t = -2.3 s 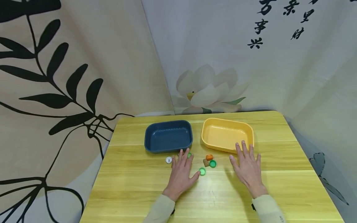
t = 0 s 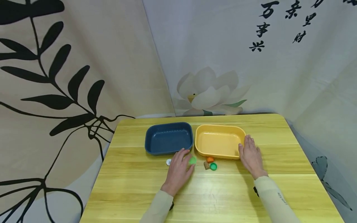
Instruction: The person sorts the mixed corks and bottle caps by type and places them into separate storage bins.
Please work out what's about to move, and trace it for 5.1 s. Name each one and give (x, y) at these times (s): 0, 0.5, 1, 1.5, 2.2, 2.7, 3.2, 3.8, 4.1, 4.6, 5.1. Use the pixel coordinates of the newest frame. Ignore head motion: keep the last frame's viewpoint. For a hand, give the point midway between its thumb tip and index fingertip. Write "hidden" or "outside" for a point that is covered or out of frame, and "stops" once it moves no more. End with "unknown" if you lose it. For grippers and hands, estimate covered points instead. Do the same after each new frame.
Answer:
light green bottle cap: (192, 161) (205, 147) (211, 142) (209, 147) stops
left hand: (190, 160) (202, 146) (208, 141) (207, 141) (202, 144) (203, 159) (212, 173) (217, 174) (217, 174) (211, 172) (210, 172)

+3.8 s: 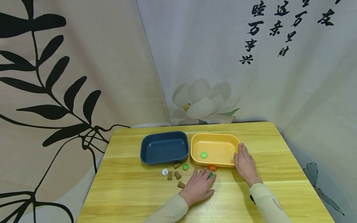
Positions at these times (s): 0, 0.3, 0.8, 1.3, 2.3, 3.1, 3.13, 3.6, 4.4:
dark green bottle cap: (210, 175) (210, 175) (210, 176) (208, 177) (213, 161) (212, 153) (212, 153) (211, 158) (211, 158)
left hand: (212, 182) (213, 182) (207, 180) (205, 180) (210, 160) (209, 153) (209, 153) (208, 151) (201, 162)

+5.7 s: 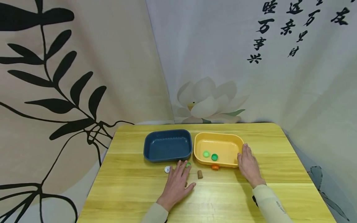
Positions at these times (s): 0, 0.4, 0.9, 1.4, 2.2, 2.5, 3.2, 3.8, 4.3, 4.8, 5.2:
brown cork: (200, 175) (200, 175) (200, 175) (200, 175) (176, 172) (164, 167) (168, 145) (171, 148) (178, 147) stops
left hand: (189, 174) (195, 175) (198, 174) (197, 176) (174, 171) (162, 165) (166, 144) (167, 143) (165, 148) (164, 163) (166, 172)
right hand: (238, 149) (238, 148) (237, 151) (232, 155) (194, 158) (186, 156) (185, 157) (185, 156) (187, 153) (200, 156) (201, 162)

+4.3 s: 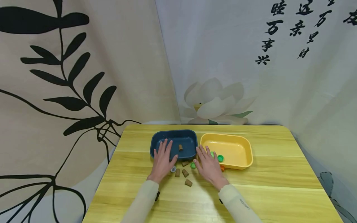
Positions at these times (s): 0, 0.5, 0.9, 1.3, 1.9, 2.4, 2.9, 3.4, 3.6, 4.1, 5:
brown cork: (177, 173) (177, 173) (177, 173) (177, 173) (178, 173) (174, 174) (167, 167) (170, 152) (173, 148) (178, 148) (180, 151)
left hand: (171, 148) (169, 162) (172, 171) (175, 175) (175, 172) (172, 173) (164, 166) (167, 151) (170, 147) (175, 147) (153, 147)
right hand: (192, 153) (205, 157) (207, 163) (204, 164) (204, 164) (202, 163) (191, 158) unknown

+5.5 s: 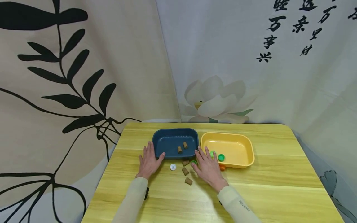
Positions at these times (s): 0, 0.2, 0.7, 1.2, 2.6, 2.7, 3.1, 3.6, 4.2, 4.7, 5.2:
brown cork: (189, 181) (189, 181) (189, 181) (188, 180) (188, 150) (187, 150) (188, 149) (191, 153) stops
right hand: (190, 157) (190, 158) (185, 180) (186, 182) (186, 150) (185, 150) (185, 150) (197, 146) (205, 158) (190, 172) (182, 173)

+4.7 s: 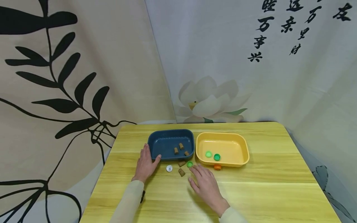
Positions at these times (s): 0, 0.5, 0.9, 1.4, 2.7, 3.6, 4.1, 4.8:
brown cork: (182, 172) (182, 172) (181, 173) (181, 174) (183, 157) (180, 150) stops
right hand: (186, 173) (179, 173) (177, 170) (180, 172) (180, 158) (177, 151) (182, 147) (209, 152)

